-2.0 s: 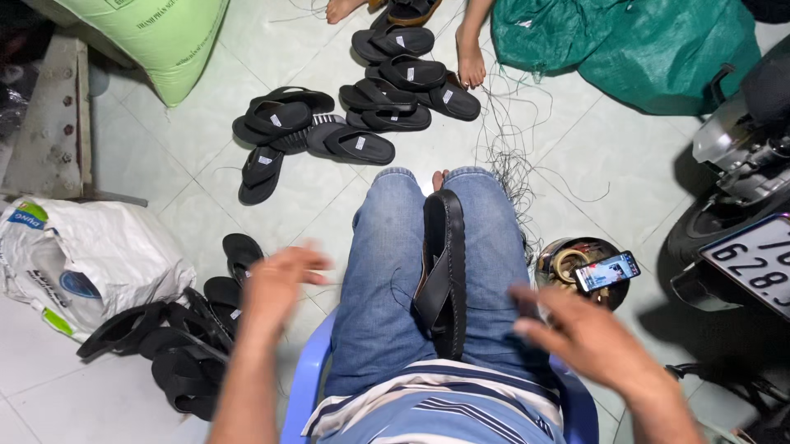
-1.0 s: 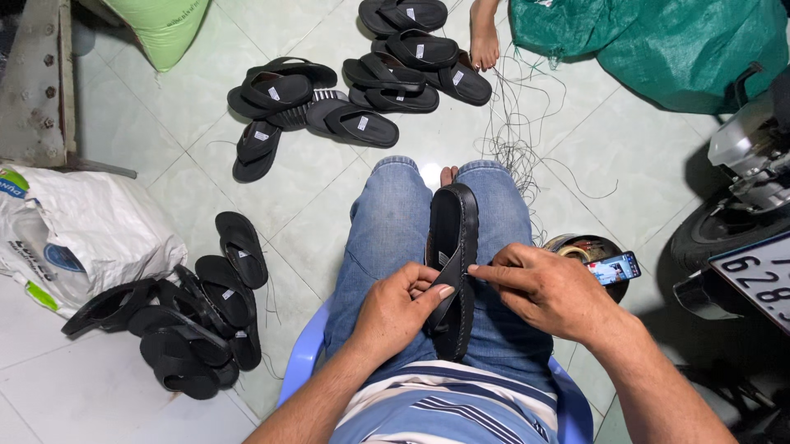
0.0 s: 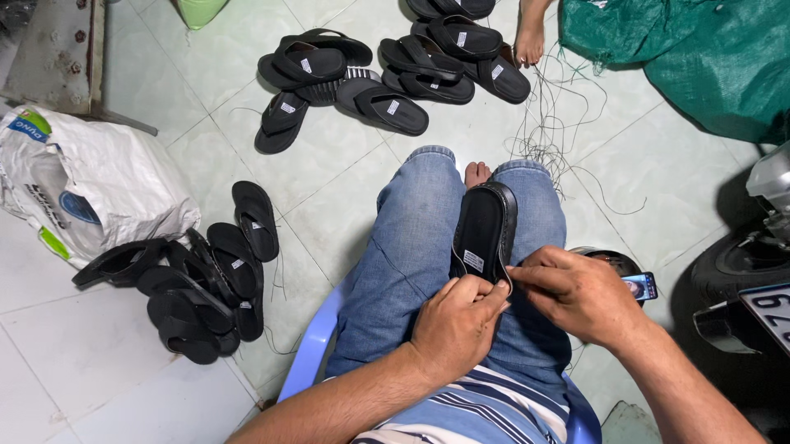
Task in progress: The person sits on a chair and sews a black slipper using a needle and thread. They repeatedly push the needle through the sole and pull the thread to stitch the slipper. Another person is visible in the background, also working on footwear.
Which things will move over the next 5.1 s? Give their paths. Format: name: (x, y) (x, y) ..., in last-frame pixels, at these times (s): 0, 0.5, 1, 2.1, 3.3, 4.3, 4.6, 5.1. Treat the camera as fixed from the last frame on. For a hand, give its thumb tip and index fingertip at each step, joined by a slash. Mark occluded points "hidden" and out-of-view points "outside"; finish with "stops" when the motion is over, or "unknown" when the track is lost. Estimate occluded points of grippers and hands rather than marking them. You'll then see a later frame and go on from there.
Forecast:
wooden-handled sewing awl: hidden hidden hidden (574, 289) hidden (571, 325) (554, 283) (558, 286)
black sewing thread: (401, 274) (464, 284) hidden (530, 269) hidden hidden (522, 276) (510, 277)
left hand: (504, 306)/(510, 283) (445, 295)/(451, 287) (464, 270)/(474, 241) (476, 268)/(512, 254) (486, 298)/(489, 294) (454, 282)/(461, 271) (448, 254)/(458, 275) (475, 267)/(480, 253)
right hand: (527, 288)/(508, 271) (522, 295)/(505, 271) (516, 292)/(506, 276) (586, 309)/(544, 270) outside (536, 321)/(536, 280) (525, 278)/(522, 269) (519, 281)/(518, 273)

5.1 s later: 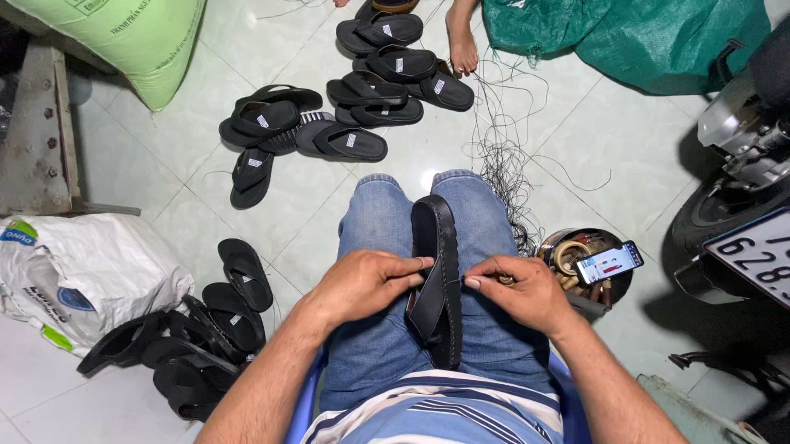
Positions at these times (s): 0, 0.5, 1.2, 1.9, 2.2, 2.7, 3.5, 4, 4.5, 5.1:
wooden-handled sewing awl: (505, 280) (505, 268) hidden hidden hidden hidden (499, 288) (489, 283) (499, 276) (513, 267)
black sewing thread: (458, 281) (397, 258) hidden hidden hidden hidden hidden (454, 286) (428, 271) (391, 252)
left hand: (420, 280)/(426, 265) (308, 243)/(291, 251) (435, 298)/(433, 291) (431, 308)/(432, 294) (391, 316)/(396, 308) (413, 285)/(436, 265) (432, 280)/(438, 276) (426, 301)/(435, 299) (405, 290)/(424, 277) (325, 230)/(347, 241)
right hand: (469, 283)/(467, 276) (503, 277)/(489, 254) (482, 297)/(455, 284) (460, 294)/(454, 288) (459, 296)/(451, 283) (452, 290)/(442, 269) (469, 301)/(456, 242) (464, 294)/(465, 293) (549, 257)/(556, 262) (479, 270)/(469, 266)

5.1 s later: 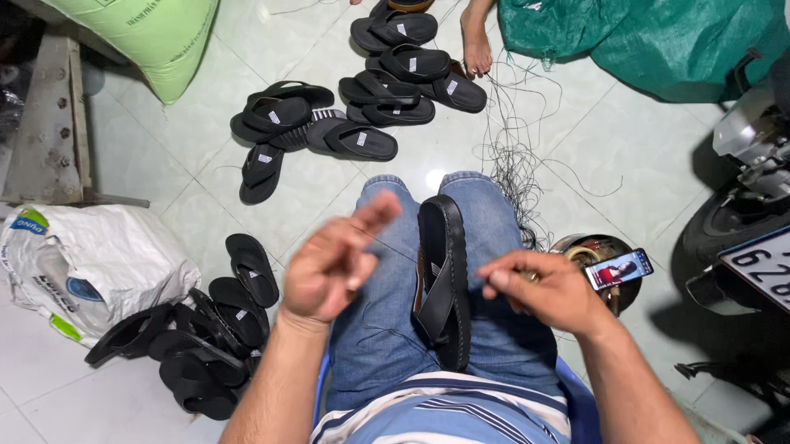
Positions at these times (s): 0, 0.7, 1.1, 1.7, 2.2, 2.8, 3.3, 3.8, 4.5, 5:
wooden-handled sewing awl: (527, 274) (537, 241) (579, 290) (476, 281) hidden hidden hidden hidden hidden (517, 281)
black sewing thread: (407, 255) (487, 271) (396, 270) hidden hidden hidden (432, 290) hidden hidden (485, 270)
left hand: (344, 233)/(366, 244) (423, 267)/(441, 255) (330, 243)/(332, 267) (438, 298)/(435, 284) (438, 295)/(438, 284) (468, 303)/(466, 283) (411, 309)/(417, 302) (437, 295)/(446, 301) (433, 289)/(459, 262) (472, 292)/(474, 273)
right hand: (493, 276)/(482, 272) (528, 219)/(524, 266) (560, 299)/(593, 278) (489, 293)/(471, 278) (493, 288)/(467, 277) (490, 284)/(467, 272) (475, 291)/(464, 272) (474, 289)/(464, 280) (477, 295)/(465, 285) (522, 296)/(485, 262)

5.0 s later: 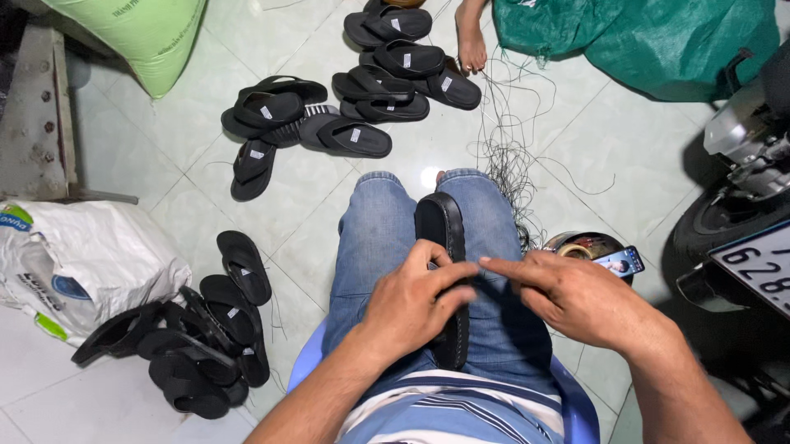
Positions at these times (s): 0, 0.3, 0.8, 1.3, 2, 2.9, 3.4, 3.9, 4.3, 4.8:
wooden-handled sewing awl: (512, 281) (494, 291) (541, 315) (497, 285) (507, 271) hidden hidden hidden hidden (511, 276)
black sewing thread: (480, 270) (476, 273) (471, 276) (465, 280) (463, 272) hidden hidden hidden (482, 261) hidden
left hand: (467, 292)/(469, 273) (447, 284)/(454, 277) (442, 301)/(449, 293) (416, 292)/(421, 281) (413, 284)/(436, 270) (436, 298)/(433, 286) (429, 300)/(432, 289) (422, 274)/(426, 252) (418, 285)/(450, 264) (456, 286)/(461, 277)
right hand: (517, 296)/(480, 262) (460, 293)/(459, 293) (524, 256)/(512, 256) (479, 283)/(475, 274) (471, 274)/(468, 270) (486, 293)/(459, 281) (465, 291)/(453, 274) (459, 289)/(454, 277) (538, 281)/(509, 255) (515, 281)/(478, 255)

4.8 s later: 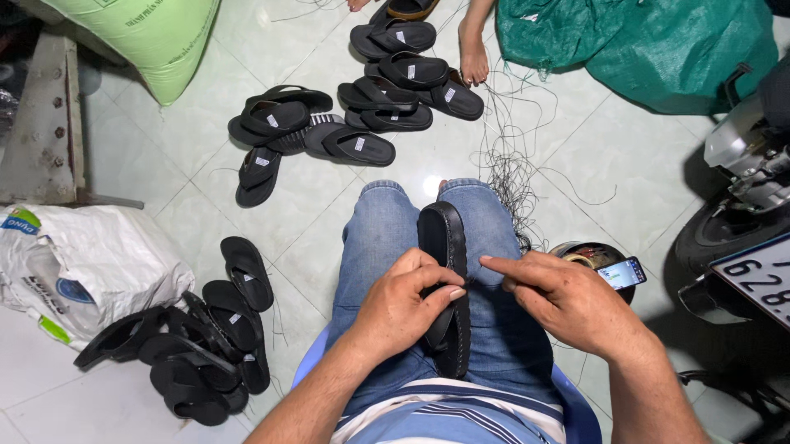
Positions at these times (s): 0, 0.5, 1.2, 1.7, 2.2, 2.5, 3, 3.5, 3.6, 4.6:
wooden-handled sewing awl: (512, 282) (500, 281) (496, 281) (509, 272) (504, 273) (500, 273) (499, 273) (523, 261) (509, 271) (640, 248)
left hand: (458, 292)/(463, 284) (452, 286)/(452, 276) (449, 280)/(451, 271) (462, 288)/(461, 266) (464, 279)/(466, 267) (458, 277)/(463, 263) (457, 276)/(462, 264) (451, 276)/(457, 269) (451, 275)/(456, 268) (425, 296)/(433, 262)
right hand: (516, 288)/(480, 262) (471, 288)/(461, 269) (462, 306)/(462, 260) (482, 273)/(478, 261) (475, 273)/(471, 261) (472, 278)/(469, 262) (468, 278)/(467, 262) (493, 263)/(491, 237) (482, 278)/(474, 254) (634, 235)/(610, 215)

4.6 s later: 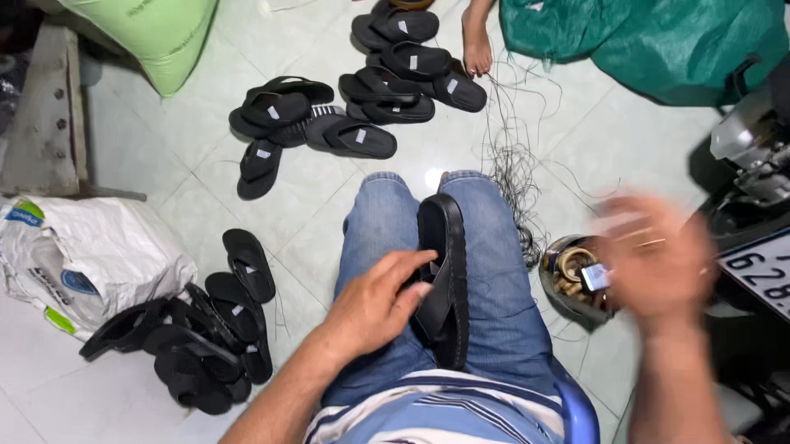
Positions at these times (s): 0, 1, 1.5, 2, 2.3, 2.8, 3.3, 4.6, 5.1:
wooden-handled sewing awl: (642, 241) (500, 271) (473, 278) hidden hidden hidden hidden (473, 288) (622, 245)
left hand: (424, 287)/(432, 254) (417, 275)/(440, 263) (434, 296)/(435, 270) (453, 293)/(452, 283) (464, 291)/(462, 279) (424, 296)/(433, 286) (428, 274)/(428, 255) (447, 301)/(451, 291) (417, 288)/(428, 255)
right hand: (636, 227)/(612, 207) (469, 276)/(465, 268) (489, 289)/(461, 272) (489, 290)/(464, 267) (491, 276)/(465, 267) (469, 282)/(458, 269) (470, 287)/(457, 270) (467, 295)/(482, 292) (594, 237)/(592, 200)

